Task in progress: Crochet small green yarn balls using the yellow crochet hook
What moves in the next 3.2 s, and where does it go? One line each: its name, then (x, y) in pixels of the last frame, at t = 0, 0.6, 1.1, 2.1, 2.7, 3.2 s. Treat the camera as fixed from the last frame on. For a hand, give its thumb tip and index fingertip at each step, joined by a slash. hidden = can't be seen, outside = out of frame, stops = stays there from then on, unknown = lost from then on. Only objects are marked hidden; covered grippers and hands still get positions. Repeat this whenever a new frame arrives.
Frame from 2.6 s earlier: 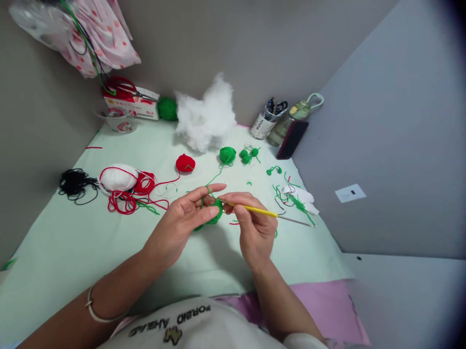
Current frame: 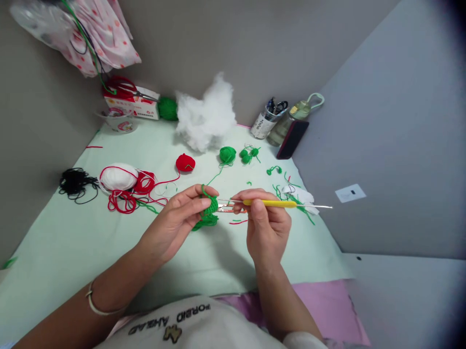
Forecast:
yellow crochet hook: (272, 204) (273, 215) (267, 211) (268, 208) (273, 205) (261, 210)
green crocheted piece: (208, 213) (209, 214) (212, 215) (220, 214) (212, 214) (223, 217)
left hand: (215, 199)/(216, 196) (216, 201)/(214, 199) (219, 202)/(217, 198) (226, 210)/(225, 201) (215, 202)/(216, 200) (226, 214)/(223, 177)
right hand: (254, 199)/(241, 199) (249, 206)/(237, 203) (244, 206)/(234, 203) (242, 200)/(236, 200) (250, 201)/(242, 201) (238, 204)/(227, 205)

